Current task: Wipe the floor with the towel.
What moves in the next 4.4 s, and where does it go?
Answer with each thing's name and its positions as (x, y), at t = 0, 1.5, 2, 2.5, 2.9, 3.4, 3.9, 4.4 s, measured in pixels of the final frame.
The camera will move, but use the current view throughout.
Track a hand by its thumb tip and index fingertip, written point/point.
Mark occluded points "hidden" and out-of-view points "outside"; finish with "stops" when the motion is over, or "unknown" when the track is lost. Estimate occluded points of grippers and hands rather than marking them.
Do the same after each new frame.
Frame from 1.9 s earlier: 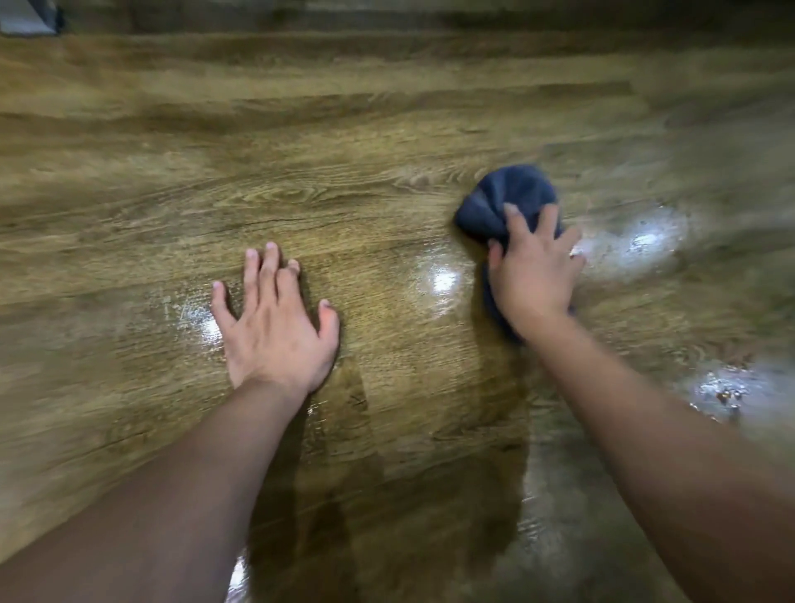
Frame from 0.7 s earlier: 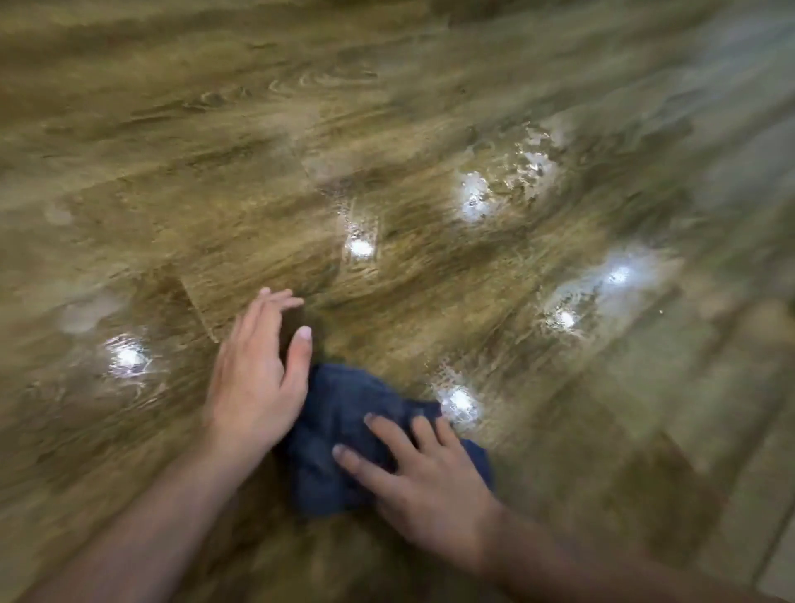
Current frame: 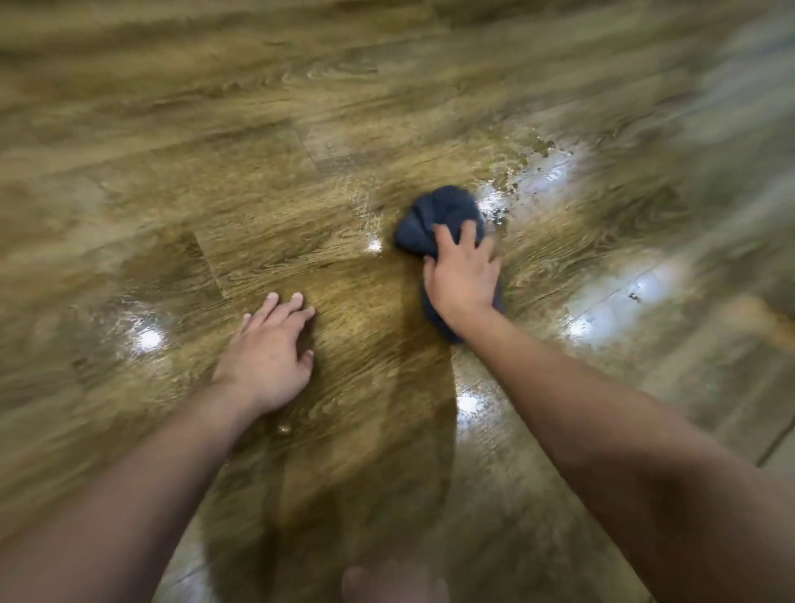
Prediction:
dark blue towel: (447, 249) (405, 339) (405, 323) (400, 313) (437, 288) (263, 440) (310, 349) (306, 265)
left hand: (310, 348)/(310, 298) (284, 371)/(283, 318) (288, 343)/(269, 310) (276, 368)/(257, 328) (290, 358)/(264, 328) (156, 265)/(203, 292) (141, 325)/(132, 312) (20, 318)/(10, 273)
right hand: (431, 261)/(440, 233) (410, 364)/(399, 320) (390, 341)/(386, 298) (391, 326)/(385, 283) (397, 306)/(428, 258) (234, 436)/(240, 377) (275, 358)/(282, 275) (270, 282)/(262, 221)

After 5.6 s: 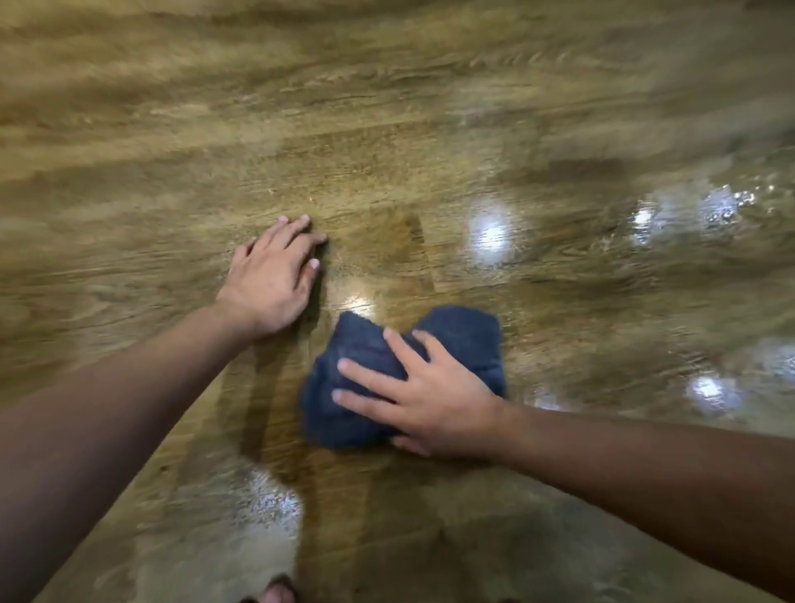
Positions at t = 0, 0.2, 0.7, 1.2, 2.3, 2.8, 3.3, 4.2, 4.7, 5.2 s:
dark blue towel: (400, 375) (491, 293) (407, 430) (404, 220) (340, 444) (471, 251) (542, 250) (652, 253) (382, 449) (445, 179)
left hand: (315, 259)/(322, 233) (314, 269)/(322, 236) (296, 209)/(306, 205) (284, 189)/(286, 183) (275, 207)/(274, 217) (285, 217)/(283, 214) (390, 281)/(398, 244) (388, 293)/(394, 249) (353, 220)/(366, 220) (287, 193)/(293, 200)
right hand: (392, 432)/(342, 381) (480, 335)/(444, 279) (410, 483)/(354, 452) (354, 243)/(351, 178) (338, 498)/(297, 475) (425, 282)/(428, 214) (524, 280)/(509, 217) (621, 248)/(652, 197) (390, 498)/(339, 477) (408, 193)/(414, 128)

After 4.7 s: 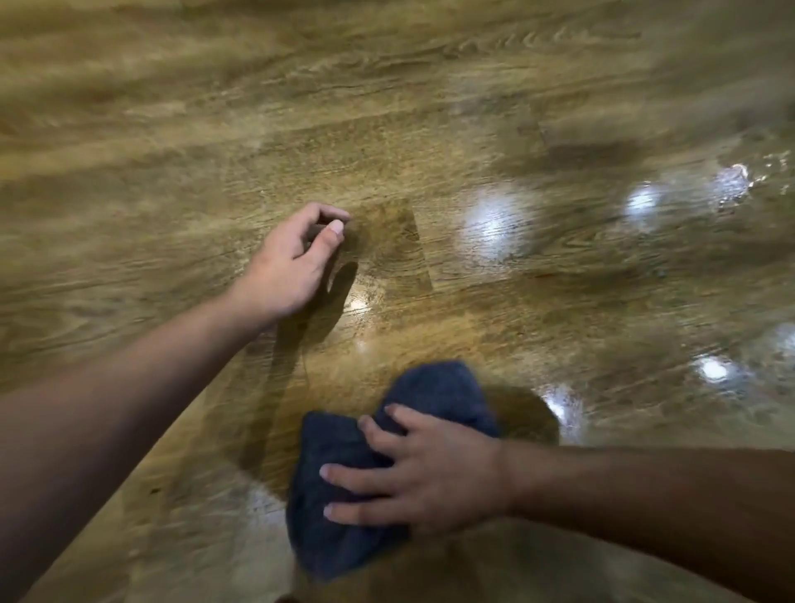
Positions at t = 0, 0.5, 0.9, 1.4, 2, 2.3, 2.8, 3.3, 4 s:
dark blue towel: (383, 463) (438, 172) (325, 395) (348, 138) (300, 383) (486, 283) (526, 161) (540, 229) (651, 76)
left hand: (341, 221)/(354, 220) (269, 194)/(277, 201) (258, 152)/(264, 174) (218, 102)/(254, 138) (270, 186)/(271, 165) (335, 181)/(326, 155) (440, 147)/(435, 133) (502, 107)/(495, 100) (474, 182)/(453, 159)
right hand: (393, 514)/(338, 495) (399, 189)/(403, 118) (321, 439)/(288, 399) (311, 179)/(308, 110) (299, 436)/(256, 417) (504, 315)/(460, 308) (537, 201)/(491, 157) (528, 289)/(501, 232) (623, 78)/(639, 43)

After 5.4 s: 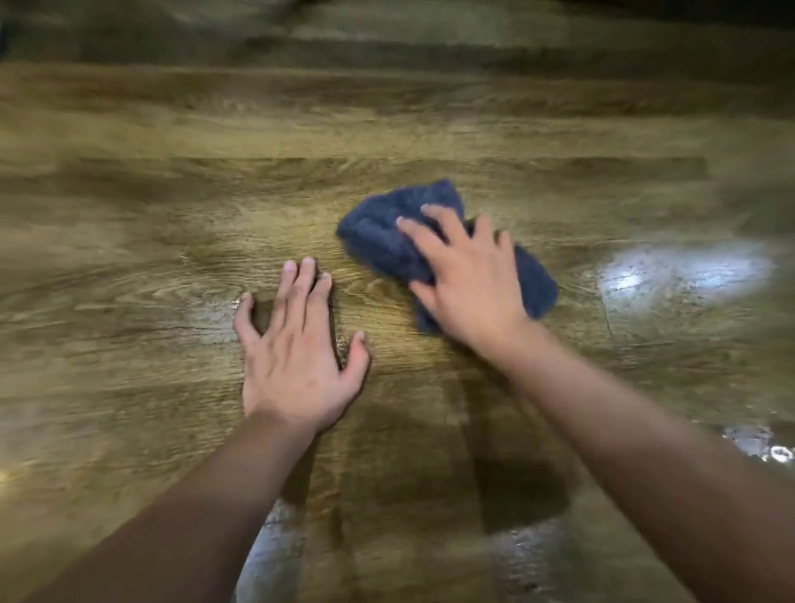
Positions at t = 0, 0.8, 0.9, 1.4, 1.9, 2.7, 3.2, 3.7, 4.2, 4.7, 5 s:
dark blue towel: (441, 252) (301, 176) (390, 150) (464, 184) outside (515, 456) outside outside outside outside outside
left hand: (355, 330)/(319, 280) (358, 330)/(323, 279) (357, 328)/(322, 275) (363, 334)/(329, 271) (132, 441)/(148, 422) (355, 529)/(351, 469) outside/(537, 563) outside/(555, 540) outside/(562, 580) outside/(555, 562) (606, 563)/(564, 528)
right hand: (416, 279)/(410, 219) (280, 215)/(252, 160) (364, 173)/(357, 121) (415, 186)/(443, 135) outside (468, 473)/(487, 405) outside outside outside outside outside

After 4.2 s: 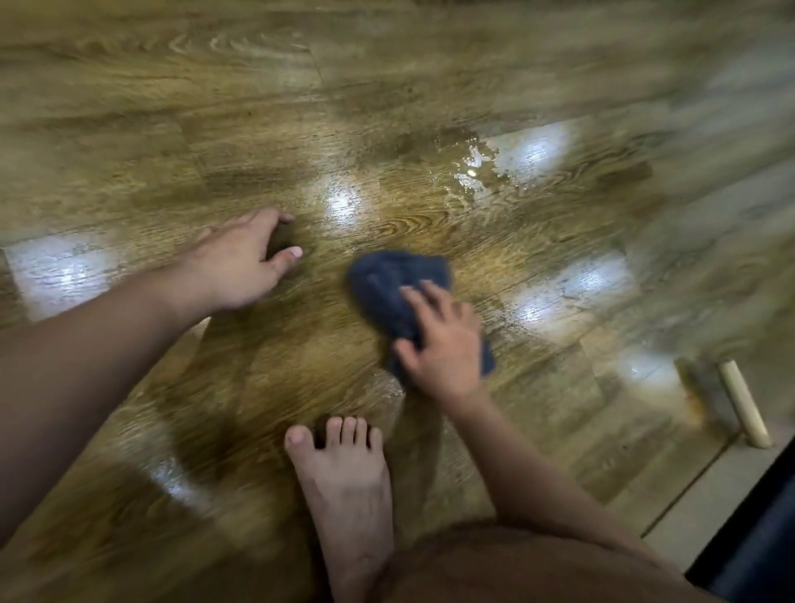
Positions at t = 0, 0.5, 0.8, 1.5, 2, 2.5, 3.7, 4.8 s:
dark blue towel: (416, 311) (487, 302) (271, 328) (533, 275) (281, 274) (414, 48) (380, 105) (364, 291)
left hand: (298, 249)/(290, 220) (299, 228)/(291, 218) (302, 185)/(286, 188) (286, 176)/(265, 149) (284, 125)/(279, 117) (264, 102)/(268, 70) (263, 100)/(269, 70) (412, 194)/(413, 187)
right hand: (399, 340)/(409, 289) (455, 299)/(489, 272) (250, 377)/(226, 321) (513, 266)/(547, 261) (291, 321)/(262, 274) (397, 47)/(419, 18) (358, 129)/(369, 87) (340, 332)/(344, 278)

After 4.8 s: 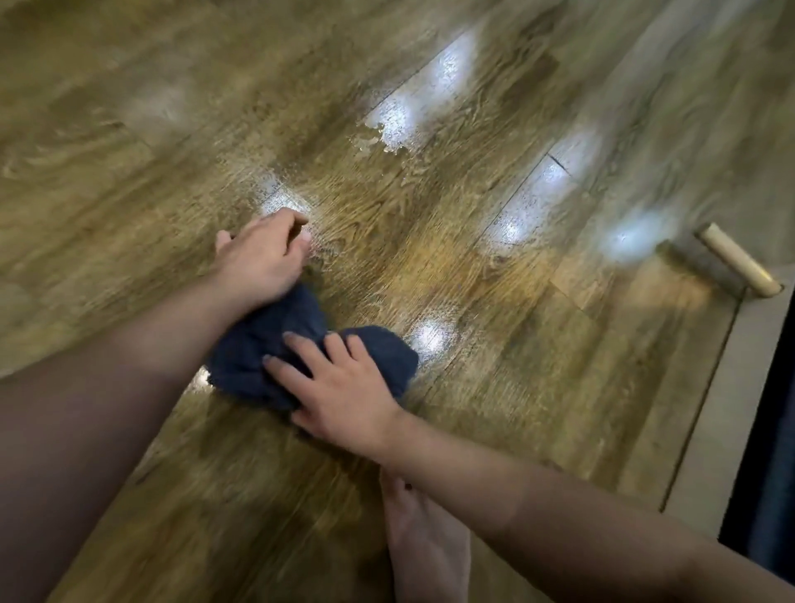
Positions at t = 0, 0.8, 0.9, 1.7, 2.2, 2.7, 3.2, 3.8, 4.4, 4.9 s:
dark blue towel: (304, 354) (424, 315) (343, 353) (495, 312) (382, 453) (437, 344) (416, 400) (358, 408) (403, 163) (338, 320)
left hand: (304, 229)/(304, 217) (315, 237)/(307, 243) (312, 231)/(302, 238) (319, 242)/(311, 234) (318, 252)/(306, 243) (318, 263)/(311, 240) (317, 293)/(308, 246) (302, 266)/(271, 215) (299, 224)/(243, 159) (333, 175)/(275, 101)
right hand: (300, 408)/(276, 353) (392, 340)/(410, 291) (321, 408)/(312, 348) (471, 316)/(502, 288) (403, 505)/(376, 470) (412, 387)/(428, 340) (428, 444)/(412, 403) (363, 466)/(344, 437) (379, 169)/(398, 142) (329, 356)/(318, 328)

